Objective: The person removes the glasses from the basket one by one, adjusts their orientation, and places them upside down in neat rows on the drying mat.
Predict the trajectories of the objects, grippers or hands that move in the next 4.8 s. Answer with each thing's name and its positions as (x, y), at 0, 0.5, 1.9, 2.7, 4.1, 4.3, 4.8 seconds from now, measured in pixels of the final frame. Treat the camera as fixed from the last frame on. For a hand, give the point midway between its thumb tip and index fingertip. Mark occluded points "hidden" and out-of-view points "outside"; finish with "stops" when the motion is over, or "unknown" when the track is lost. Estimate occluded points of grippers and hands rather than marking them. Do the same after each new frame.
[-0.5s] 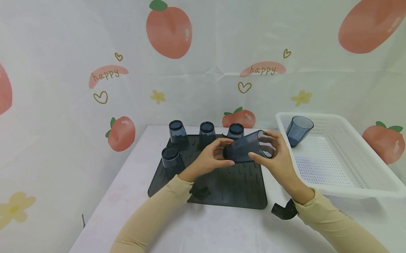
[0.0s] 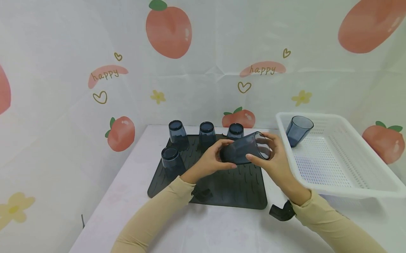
blue translucent glass: (245, 149) (245, 150) (241, 152) (240, 152) (228, 154) (225, 154) (220, 156)
left hand: (233, 154) (233, 155) (227, 153) (227, 147) (226, 145) (223, 145) (218, 146)
right hand: (254, 145) (253, 145) (252, 151) (249, 158) (249, 170) (251, 171) (252, 178)

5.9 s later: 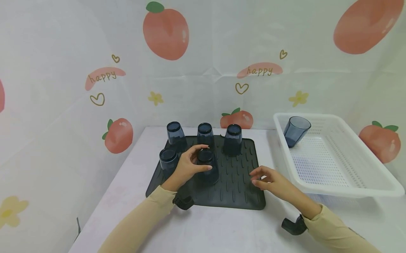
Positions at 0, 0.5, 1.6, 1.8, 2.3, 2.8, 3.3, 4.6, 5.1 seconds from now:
right hand: (251, 180) (251, 180) (251, 182) (250, 182) (250, 183) (251, 178) (255, 161) (286, 102) (292, 103)

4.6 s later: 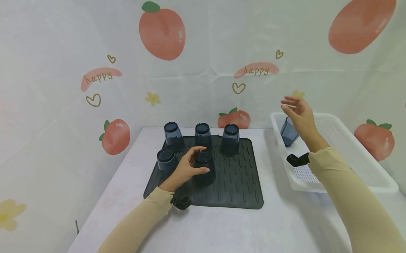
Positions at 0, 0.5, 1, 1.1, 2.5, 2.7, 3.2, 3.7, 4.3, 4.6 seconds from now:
right hand: (282, 101) (289, 103) (296, 106) (296, 106) (291, 118) (292, 119) (292, 120) (293, 121) (294, 124) (295, 126)

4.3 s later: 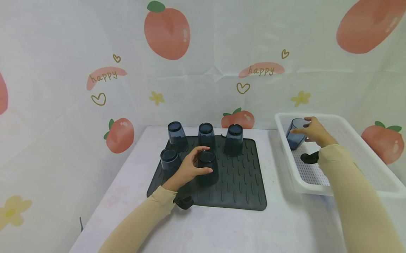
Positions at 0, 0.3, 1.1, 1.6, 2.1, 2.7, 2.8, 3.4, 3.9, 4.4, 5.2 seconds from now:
blue translucent glass: (297, 134) (299, 136) (303, 142) (306, 139) (311, 135) (315, 128) (315, 127) (312, 122) (306, 120) (292, 123) hidden
left hand: (209, 160) (208, 160) (208, 160) (208, 160) (208, 160) (207, 155) (206, 154) (204, 148) (205, 144) (208, 143) unknown
right hand: (299, 124) (300, 127) (303, 133) (309, 129) (316, 123) (320, 116) (321, 115) (322, 110) (317, 112) (306, 116) unknown

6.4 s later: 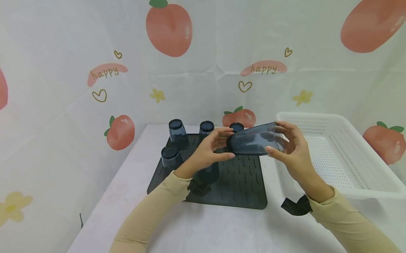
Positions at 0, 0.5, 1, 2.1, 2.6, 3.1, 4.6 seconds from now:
blue translucent glass: (253, 141) (249, 142) (247, 144) (241, 145) (240, 148) (240, 151) (237, 155)
left hand: (232, 141) (235, 144) (236, 145) (226, 144) (227, 140) (234, 143) (240, 146)
right hand: (269, 135) (266, 137) (262, 139) (255, 148) (249, 156) (250, 160) (253, 178)

